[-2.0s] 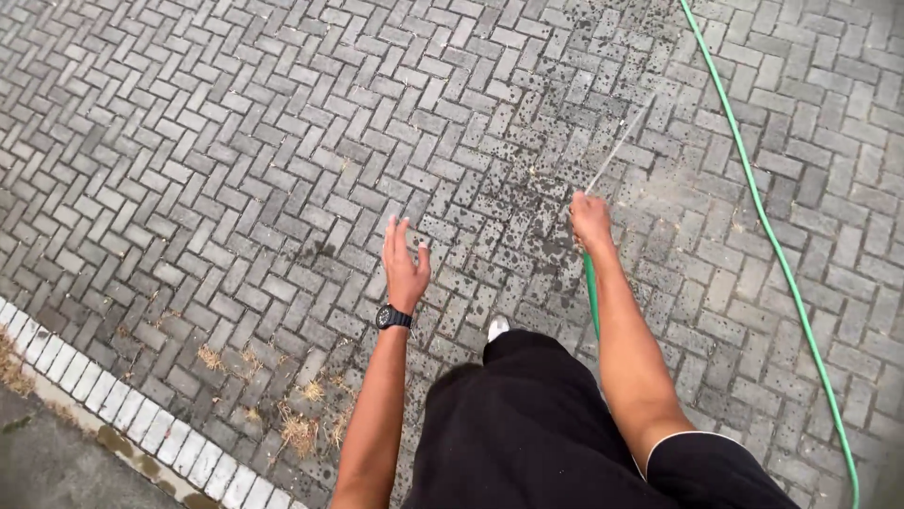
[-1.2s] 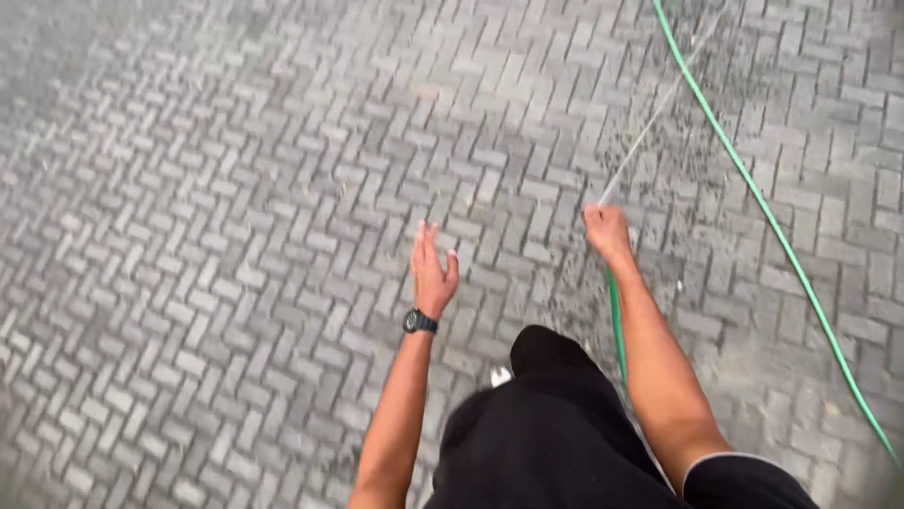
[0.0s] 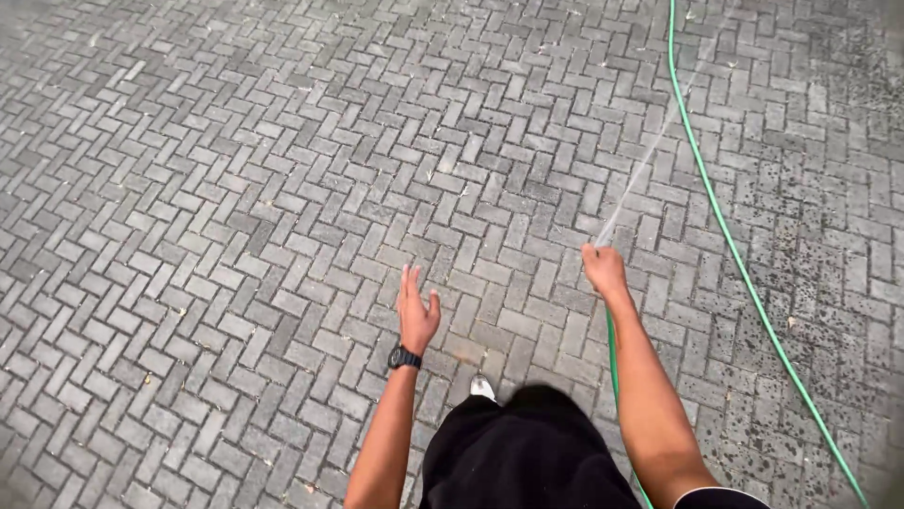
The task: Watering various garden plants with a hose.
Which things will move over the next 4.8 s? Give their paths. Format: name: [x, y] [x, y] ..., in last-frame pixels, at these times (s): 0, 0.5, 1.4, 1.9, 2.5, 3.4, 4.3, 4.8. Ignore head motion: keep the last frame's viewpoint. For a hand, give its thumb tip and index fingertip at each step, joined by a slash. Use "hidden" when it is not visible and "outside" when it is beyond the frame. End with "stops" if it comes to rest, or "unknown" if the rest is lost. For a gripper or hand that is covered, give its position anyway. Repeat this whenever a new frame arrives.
green garden hose: [613, 353] outside hidden hidden hidden hidden hidden outside
left hand: [432, 291]/[415, 266] outside/[734, 472] unknown
right hand: [585, 244]/[589, 267] [892, 438]/[894, 463] unknown

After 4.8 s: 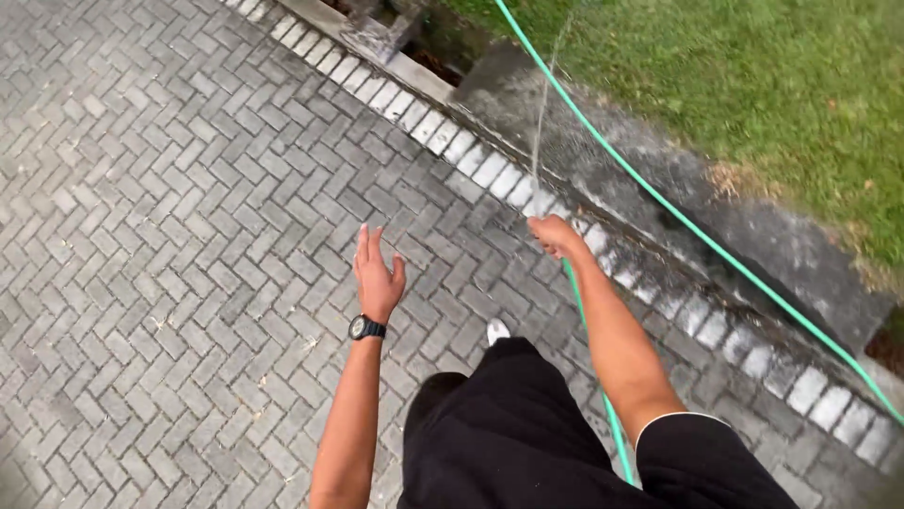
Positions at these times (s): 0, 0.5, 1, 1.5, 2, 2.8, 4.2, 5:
green garden hose: [576, 294] [451, 219] [372, 112] outside [248, 17] outside [208, 22] outside
left hand: [397, 254]/[379, 228] [299, 174]/[281, 148] [194, 98]/[175, 71] outside outside outside outside outside
right hand: [528, 221]/[536, 237] [401, 100]/[410, 115] [345, 46]/[350, 57] outside outside outside outside outside

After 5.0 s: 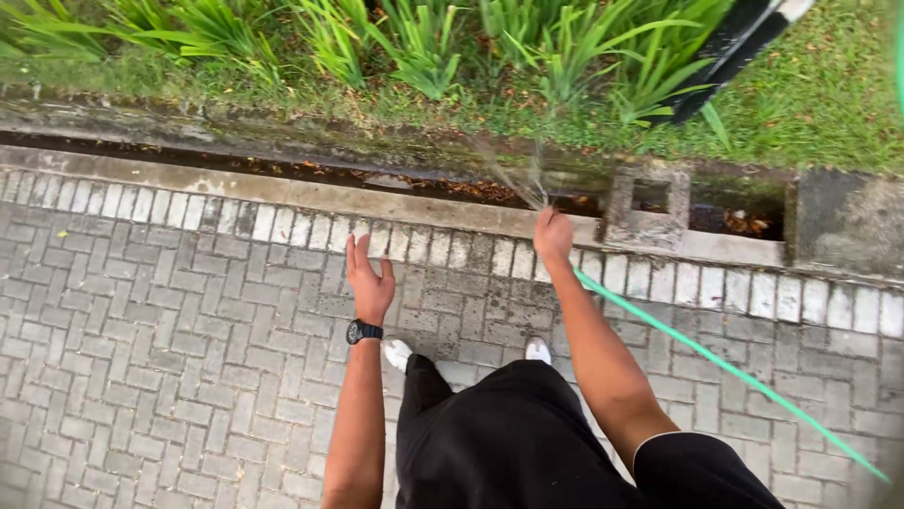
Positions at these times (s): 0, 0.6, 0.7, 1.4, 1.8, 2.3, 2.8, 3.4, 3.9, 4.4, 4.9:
green garden hose: [706, 353] [525, 343] [559, 372] [489, 137] [510, 257] [436, 240] [438, 265] [467, 276] [463, 276] [449, 268] [415, 245]
left hand: [383, 256]/[364, 235] [250, 213]/[229, 190] [247, 212]/[227, 190] [218, 150]/[204, 129] [224, 146]/[219, 130] [200, 130]/[202, 114] [226, 129]/[228, 115] [242, 115]/[238, 93] [250, 124]/[243, 100] [227, 136]/[218, 113] [175, 120]/[165, 100]
right hand: [550, 203]/[546, 223] [361, 89]/[363, 118] [381, 126]/[381, 155] [427, 4]/[426, 39] [422, 112]/[415, 130] [392, 121]/[384, 140] [390, 130]/[381, 149] [402, 133]/[396, 153] [401, 110]/[394, 133] [366, 89]/[361, 113] [342, 102]/[336, 124]

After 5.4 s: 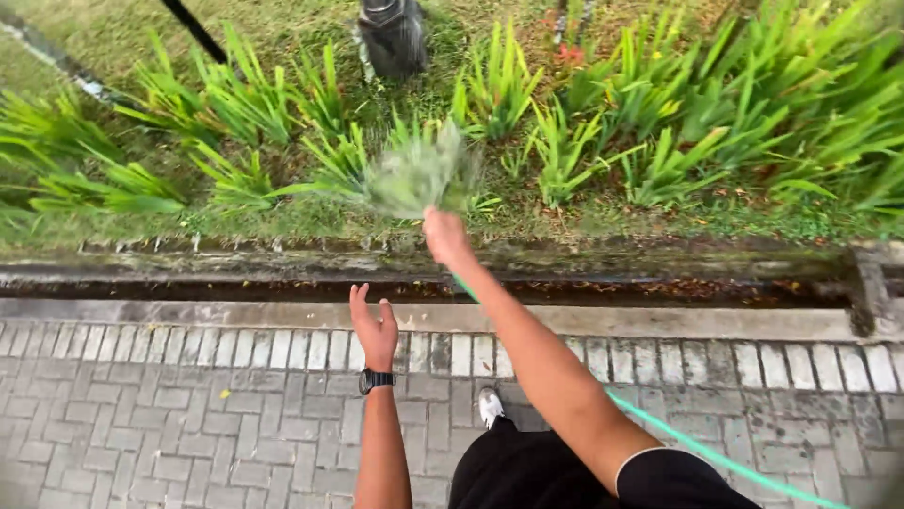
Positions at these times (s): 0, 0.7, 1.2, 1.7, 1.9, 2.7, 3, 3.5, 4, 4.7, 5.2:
green garden hose: [692, 444] [575, 320] [544, 333] [604, 434] [603, 478] [604, 426] [579, 409] [459, 320] [357, 335] [433, 348] [463, 353]
left hand: [383, 300]/[366, 284] [402, 310]/[386, 294] [370, 351]/[351, 336] [304, 358]/[280, 341] [281, 360]/[258, 337] [293, 302]/[275, 280] [294, 294]/[277, 274] [209, 279]/[192, 263] [132, 272]/[112, 256] [204, 259]/[188, 241] [221, 252]/[207, 232]
right hand: [428, 210]/[434, 233] [564, 217]/[560, 241] [520, 240]/[519, 264] [466, 291]/[464, 307] [444, 281]/[448, 307] [470, 254]/[468, 280] [485, 192]/[478, 214] [343, 219]/[352, 237] [195, 182]/[206, 209] [348, 199]/[350, 220] [385, 205]/[384, 225]

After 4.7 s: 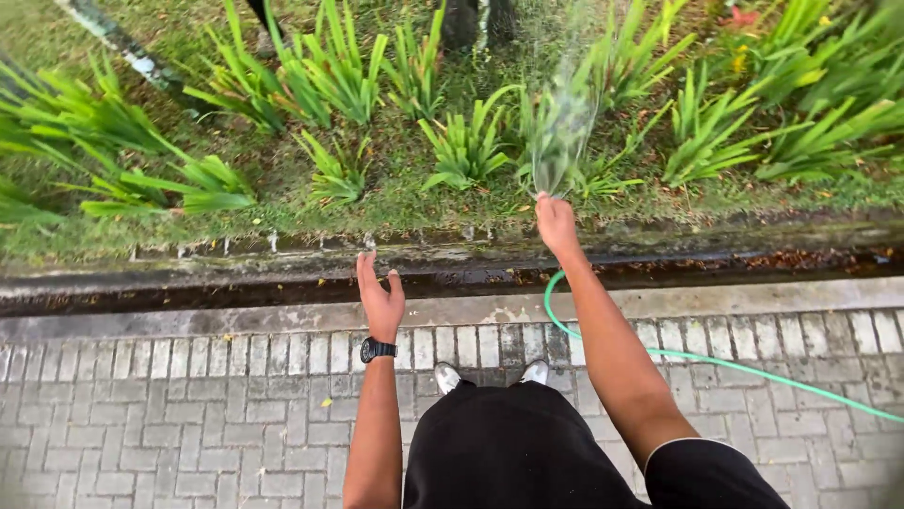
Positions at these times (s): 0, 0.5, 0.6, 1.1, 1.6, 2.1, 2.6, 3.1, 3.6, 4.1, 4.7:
green garden hose: [692, 356] [726, 359] [734, 358] [746, 356] [725, 349] [724, 347] [723, 345] [713, 349] [666, 351] [485, 281] [541, 344]
left hand: [392, 270]/[372, 251] [420, 262]/[402, 240] [423, 261]/[406, 239] [453, 262]/[436, 240] [441, 274]/[422, 253] [420, 285]/[401, 264] [416, 285]/[396, 266] [395, 306]/[373, 287] [335, 307]/[314, 288] [218, 283]/[193, 267] [209, 281]/[186, 263]
right hand: [546, 193]/[544, 217] [591, 199]/[586, 221] [596, 192]/[591, 216] [612, 190]/[603, 213] [584, 201]/[579, 221] [577, 193]/[575, 205] [552, 197]/[551, 212] [537, 217]/[538, 230] [480, 234]/[485, 247] [266, 142]/[283, 163] [392, 222]/[399, 235]

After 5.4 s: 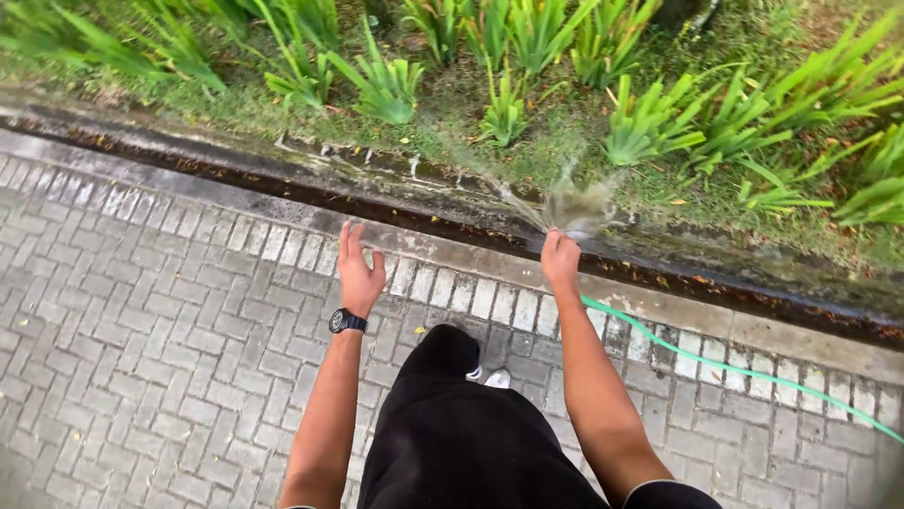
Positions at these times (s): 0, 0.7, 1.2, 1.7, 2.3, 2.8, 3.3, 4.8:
green garden hose: [713, 362] [507, 286] [475, 297] [441, 308] [445, 276] [330, 171] [213, 89] [376, 146]
left hand: [374, 250]/[358, 225] [222, 238]/[201, 217] [122, 235]/[98, 218] [139, 216]/[120, 198] [167, 141]/[154, 121] [115, 90]/[100, 68] [32, 61]/[13, 40] [117, 90]/[111, 66]
right hand: [554, 228]/[549, 241] [378, 169]/[385, 182] [228, 81]/[232, 111] [319, 112]/[327, 138] [356, 134]/[360, 151] [254, 71]/[265, 87] [99, 4]/[110, 32] [301, 132]/[302, 149]

